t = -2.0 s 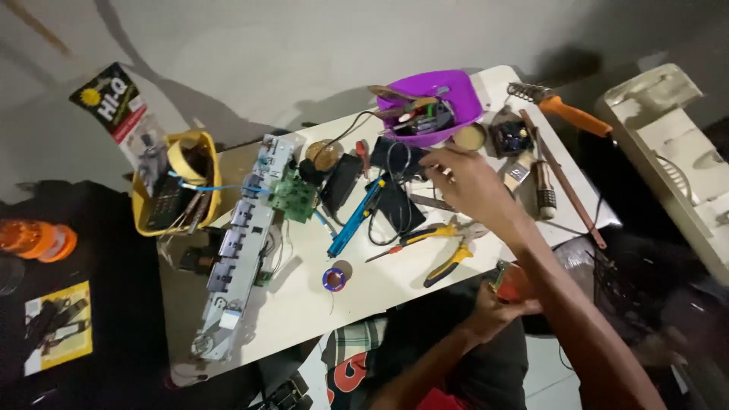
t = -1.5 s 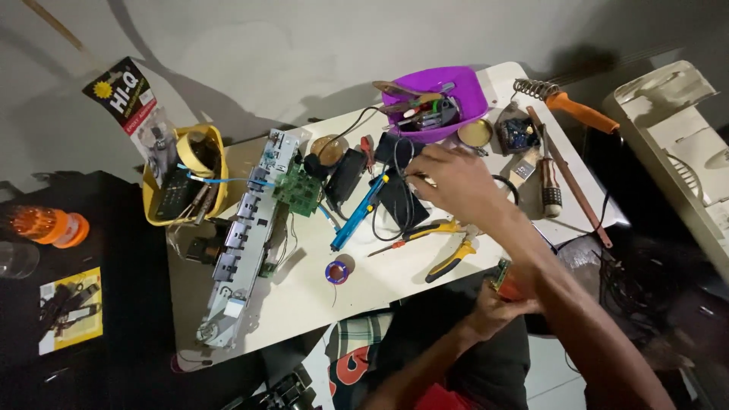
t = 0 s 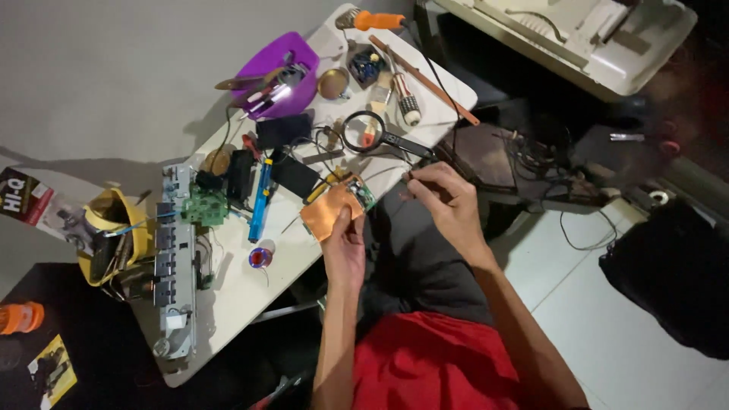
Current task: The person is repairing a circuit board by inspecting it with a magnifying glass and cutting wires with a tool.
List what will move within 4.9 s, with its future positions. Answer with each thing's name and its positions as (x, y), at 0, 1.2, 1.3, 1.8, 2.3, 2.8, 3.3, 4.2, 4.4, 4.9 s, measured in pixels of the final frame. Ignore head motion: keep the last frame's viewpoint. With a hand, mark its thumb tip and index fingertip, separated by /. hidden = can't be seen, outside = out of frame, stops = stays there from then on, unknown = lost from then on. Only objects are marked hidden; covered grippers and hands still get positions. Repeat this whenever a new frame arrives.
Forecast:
circuit board with copper-orange cover: (335, 207) (374, 203) (380, 202) (382, 199) (407, 203) (418, 211) (417, 217) (439, 212) (441, 216) (437, 220)
thin black cable with stripped end: (404, 171) (452, 163) (455, 164) (429, 171) (444, 175) (439, 182) (436, 183) (527, 217) (516, 214) (497, 199)
left hand: (347, 209)/(337, 204) (381, 217)/(368, 207) (384, 214)/(371, 206) (385, 212)/(383, 208) (369, 221)/(379, 216) (433, 234)/(429, 213) (438, 229)/(430, 221) (437, 215)/(450, 190) (428, 217)/(450, 200) (426, 212)/(449, 205)
right hand: (413, 182)/(408, 176) (458, 173)/(446, 171) (452, 176)/(445, 178) (407, 204)/(419, 185) (425, 196)/(433, 189) (427, 212)/(435, 203) (424, 210)/(434, 208) (538, 217)/(551, 218) (512, 217)/(525, 212) (519, 193)/(500, 195)

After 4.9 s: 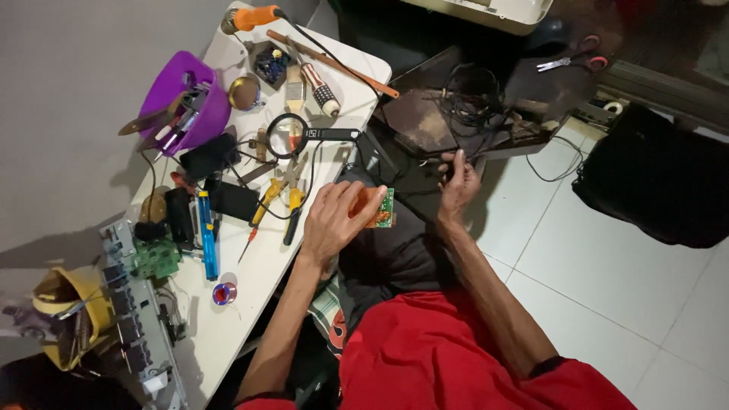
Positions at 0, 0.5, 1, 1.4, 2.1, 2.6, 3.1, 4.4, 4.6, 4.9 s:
circuit board with copper-orange cover: (377, 207) (376, 192) (367, 178) (374, 188) (378, 187) (377, 186) (381, 187) (344, 200) (332, 208) (349, 205)
thin black cable with stripped end: (442, 163) (422, 153) (416, 144) (409, 149) (408, 154) (410, 153) (413, 156) (409, 187) (394, 183) (388, 151)
left hand: (364, 202)/(384, 189) (368, 196)/(380, 172) (387, 185)/(383, 186) (387, 188)/(385, 180) (385, 183)/(387, 179) (385, 184)/(387, 175) (389, 183)/(392, 179) (354, 191)/(357, 189) (345, 200)/(344, 196) (358, 200)/(356, 195)
right hand: (461, 151)/(445, 158) (449, 134)/(431, 141) (437, 136)/(427, 144) (442, 145)/(419, 138) (418, 154)/(413, 153) (421, 147)/(423, 171) (419, 152)/(422, 162) (404, 189)/(419, 192) (386, 191)/(404, 198) (400, 141)/(393, 166)

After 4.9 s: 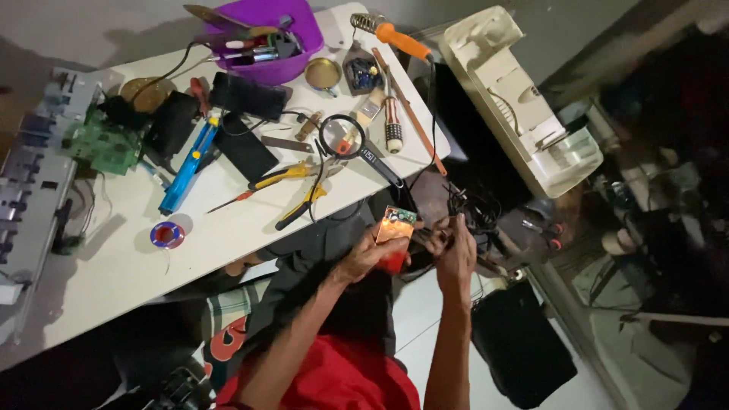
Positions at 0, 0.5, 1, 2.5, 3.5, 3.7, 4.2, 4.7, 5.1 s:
circuit board with copper-orange cover: (394, 236) (400, 240) (405, 240) (412, 225) (407, 228) (408, 228) (407, 230) (409, 249) (417, 239)
black magnifying glass: (359, 149) (359, 149) (359, 149) (461, 260) (463, 259) (463, 260) (463, 260) (425, 206) (375, 155)
thin black cable with stripped end: (449, 214) (445, 185) (439, 179) (327, 201) stops
left hand: (408, 238)/(406, 232) (408, 250)/(409, 240) (414, 249)/(417, 241) (418, 250)/(415, 243) (414, 248)/(413, 238) (419, 247)/(416, 238) (412, 251)/(414, 237) (427, 252)/(422, 248) (438, 246)/(429, 243)
right hand: (465, 214)/(442, 227) (448, 187)/(423, 196) (442, 182)/(428, 192) (482, 263)/(486, 248) (488, 263)/(484, 249) (487, 266)/(484, 251) (487, 267)/(483, 253) (437, 224)/(440, 205) (382, 172)/(386, 156)

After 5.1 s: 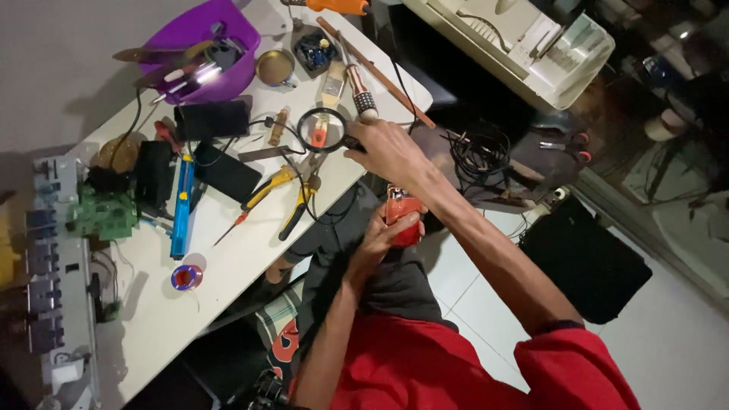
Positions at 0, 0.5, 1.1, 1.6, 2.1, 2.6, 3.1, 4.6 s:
circuit board with copper-orange cover: (402, 213) (408, 209) (406, 207) (399, 206) (410, 209) (440, 220) (444, 226) (421, 197)
thin black cable with stripped end: (304, 197) (304, 197) (418, 178) (441, 178) (462, 178) (432, 185) (428, 192) (443, 181)
left hand: (425, 215)/(416, 213) (419, 212)/(422, 206) (416, 216)/(412, 208) (410, 215)/(409, 206) (424, 216)/(422, 207) (444, 226)/(458, 197) (437, 226)/(455, 210) (436, 202)/(431, 177)
right hand: (350, 153)/(351, 134) (376, 135)/(371, 119) (430, 181)/(429, 178) (459, 175)/(451, 192) (482, 171)/(478, 202) (463, 184)/(448, 189) (456, 187)/(441, 194) (472, 185)/(465, 178)

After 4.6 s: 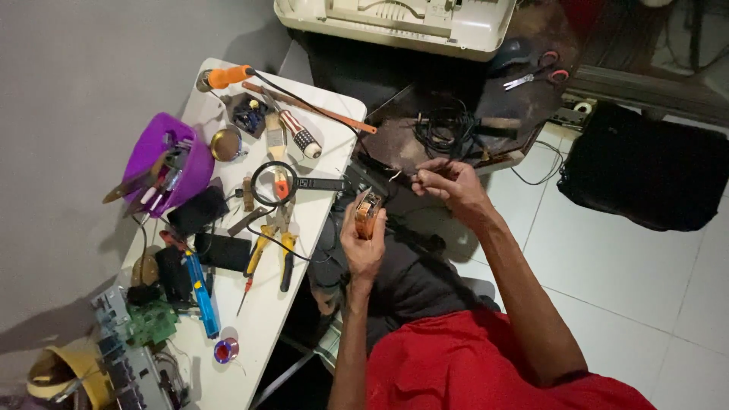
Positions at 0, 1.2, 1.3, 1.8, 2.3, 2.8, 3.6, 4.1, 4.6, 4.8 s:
circuit board with copper-orange cover: (367, 213) (360, 212) (360, 212) (359, 214) (378, 218) (381, 220) (356, 214) (357, 219) (345, 224) (347, 224)
thin black cable with stripped end: (408, 177) (399, 179) (400, 176) (417, 189) (393, 186) (391, 174) (387, 184) (376, 190) (370, 199) (377, 195)
left hand: (383, 211)/(368, 192) (373, 212)/(374, 206) (373, 212)/(375, 206) (373, 211)/(377, 205) (401, 222)/(394, 221) (406, 225)/(395, 226) (367, 211)/(370, 201) (373, 219)/(367, 212) (363, 218)/(357, 213) (362, 218)/(357, 214)
right hand: (423, 174)/(418, 170) (414, 183)/(408, 172) (415, 182)/(409, 171) (420, 196)/(423, 194) (394, 179)/(388, 186) (394, 180)/(395, 178) (395, 185)/(390, 184) (383, 192)/(378, 184) (371, 202)/(371, 197) (380, 199)/(380, 195)

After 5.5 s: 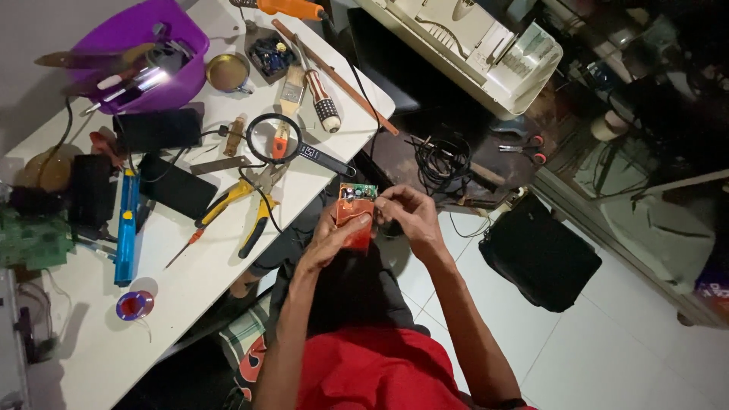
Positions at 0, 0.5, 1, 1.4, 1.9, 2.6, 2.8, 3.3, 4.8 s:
circuit board with copper-orange cover: (355, 213) (352, 213) (344, 218) (350, 219) (285, 251) (208, 237) (209, 231) (201, 232) (193, 242)
thin black cable with stripped end: (380, 202) (377, 188) (358, 197) (363, 203) (402, 202) (405, 209) (403, 208) (397, 212) (393, 220)
left hand: (376, 216)/(371, 207) (367, 217)/(364, 211) (368, 224)/(364, 215) (372, 228)/(372, 212) (298, 253)/(299, 248) (217, 252)/(208, 233) (218, 248)/(208, 220) (222, 247)/(190, 209) (387, 220)/(389, 219)
right hand: (377, 201)/(380, 197) (383, 192)/(376, 176) (367, 201)/(357, 194) (369, 207)/(362, 202) (410, 209)/(406, 199) (410, 217)/(413, 202) (409, 216)/(412, 202) (404, 218)/(405, 207) (399, 222)/(406, 226)

